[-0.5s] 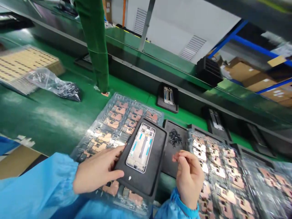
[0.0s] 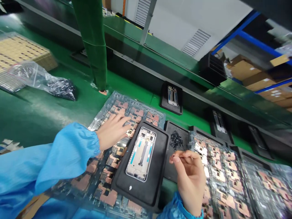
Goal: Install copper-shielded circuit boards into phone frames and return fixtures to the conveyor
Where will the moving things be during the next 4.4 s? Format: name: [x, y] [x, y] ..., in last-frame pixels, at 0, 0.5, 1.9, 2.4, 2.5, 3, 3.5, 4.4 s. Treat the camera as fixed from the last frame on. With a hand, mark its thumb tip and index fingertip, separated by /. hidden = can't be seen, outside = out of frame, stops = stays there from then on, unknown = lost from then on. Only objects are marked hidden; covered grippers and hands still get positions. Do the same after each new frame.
copper-shielded circuit board: hidden [127, 129] hidden hidden hidden [142, 151] [168, 160] [198, 146]
left hand: [126, 131]/[128, 128] [126, 132]/[127, 125] [136, 155]/[141, 146] unknown
right hand: [174, 155]/[181, 156] [160, 149]/[165, 149] unknown

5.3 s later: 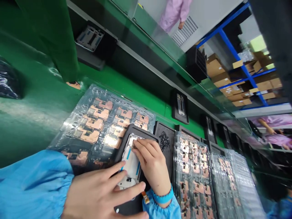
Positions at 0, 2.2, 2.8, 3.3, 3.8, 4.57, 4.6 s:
black fixture tray with phone frame: [132, 165] [168, 142] [162, 90] [168, 110] stops
black fixture tray with phone frame: [93, 44] [93, 44] [93, 44] [113, 60] [137, 120] [144, 186] [144, 186]
copper-shielded circuit board: [138, 144] [224, 149] [168, 79] [169, 98] stops
left hand: [127, 212]/[149, 214] [143, 106]/[133, 108] [147, 81]/[142, 78] [108, 76]/[107, 73] [111, 154]/[114, 142] [93, 188]/[94, 180] [94, 188]/[93, 184]
right hand: [135, 149]/[131, 141] [168, 161]/[164, 161] [167, 152]/[163, 155] [171, 158]/[172, 157] [167, 163]/[174, 164] [156, 188]/[167, 193] [153, 191]/[164, 197]

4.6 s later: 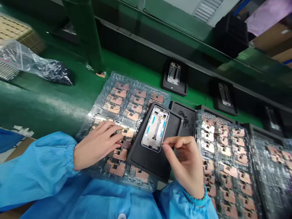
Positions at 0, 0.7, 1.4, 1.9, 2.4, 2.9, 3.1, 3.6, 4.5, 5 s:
copper-shielded circuit board: [114, 130] [133, 148] [129, 149] [126, 159] [128, 155] [129, 156] [129, 155] [129, 156] [173, 162] [223, 144]
left hand: [120, 141]/[119, 140] [133, 148]/[139, 145] [130, 148]/[137, 148] [123, 161]/[132, 162] [125, 156]/[134, 156] [127, 156]/[135, 154] [127, 155]/[134, 155] [127, 156]/[135, 156] [170, 161]/[163, 143] [161, 125]/[161, 119]
right hand: [166, 145]/[175, 149] [147, 149]/[151, 157] [145, 149]/[147, 153] [138, 159]/[147, 157] [145, 149]/[151, 152] [141, 152]/[147, 152] [142, 151]/[150, 153] [140, 149]/[150, 150] [175, 176]/[182, 159] [235, 149]/[225, 138]

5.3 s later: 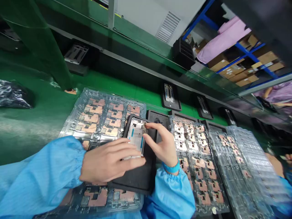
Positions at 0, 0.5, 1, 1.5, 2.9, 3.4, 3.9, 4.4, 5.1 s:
black fixture tray with phone frame: [136, 152] [136, 152] [136, 152] [136, 152] [136, 154] [150, 105] [148, 82] [149, 91] [149, 91]
black fixture tray with phone frame: [78, 57] [78, 57] [78, 57] [78, 57] [78, 57] [78, 57] [78, 57] [109, 69] [128, 144]
copper-shielded circuit board: [147, 127] [136, 123] [136, 123] [136, 123] [141, 125] [180, 96] [151, 70] [147, 83] [147, 83]
left hand: [129, 161]/[144, 159] [125, 159]/[145, 163] [125, 159]/[144, 162] [125, 158]/[143, 161] [122, 143]/[120, 139] [128, 94]/[127, 90] [137, 81]/[133, 79] [103, 83]/[104, 81] [129, 186]/[126, 181]
right hand: [147, 133]/[148, 126] [138, 126]/[133, 123] [139, 126]/[133, 123] [142, 126]/[133, 122] [155, 155]/[155, 149] [166, 140]/[163, 139] [164, 135]/[161, 137] [165, 137]/[164, 140] [165, 155]/[162, 162]

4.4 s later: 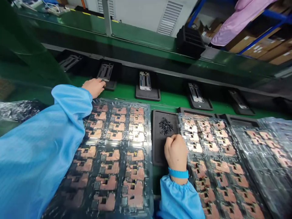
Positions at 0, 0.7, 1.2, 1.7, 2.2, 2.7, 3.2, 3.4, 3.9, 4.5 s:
black fixture tray with phone frame: [106, 75] [128, 149] [127, 145] stops
copper-shielded circuit board: hidden hidden [97, 173] [95, 176] [91, 180] [99, 182] [101, 186] [102, 185] [103, 180] [117, 152]
left hand: [105, 89]/[105, 87] [133, 192]/[131, 187] [100, 184]/[101, 179] unknown
right hand: [173, 137]/[172, 141] [170, 159]/[168, 167] [144, 174]/[144, 180] [117, 180]/[116, 189] [117, 180]/[115, 187] [112, 179]/[112, 184] [112, 179]/[114, 185] [113, 178]/[114, 187] [111, 170]/[114, 179] [124, 177]/[133, 151]

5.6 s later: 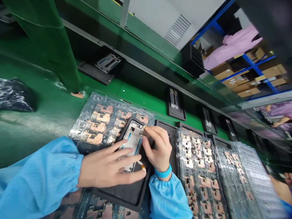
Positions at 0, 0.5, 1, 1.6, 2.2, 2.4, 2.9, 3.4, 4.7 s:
copper-shielded circuit board: [144, 131] [138, 129] stops
left hand: [126, 168]/[143, 170] [127, 176]/[145, 177] [129, 176]/[146, 176] [129, 176]/[146, 176] [129, 172]/[145, 173] [128, 159]/[138, 157] [124, 154]/[131, 139] [125, 152]/[134, 134] [121, 145]/[119, 140]
right hand: [147, 137]/[147, 130] [137, 133]/[133, 129] [137, 132]/[136, 129] [137, 132]/[134, 125] [138, 136]/[134, 125] [141, 136]/[134, 124] [144, 137]/[135, 124] [141, 136]/[134, 124] [154, 162]/[152, 159]

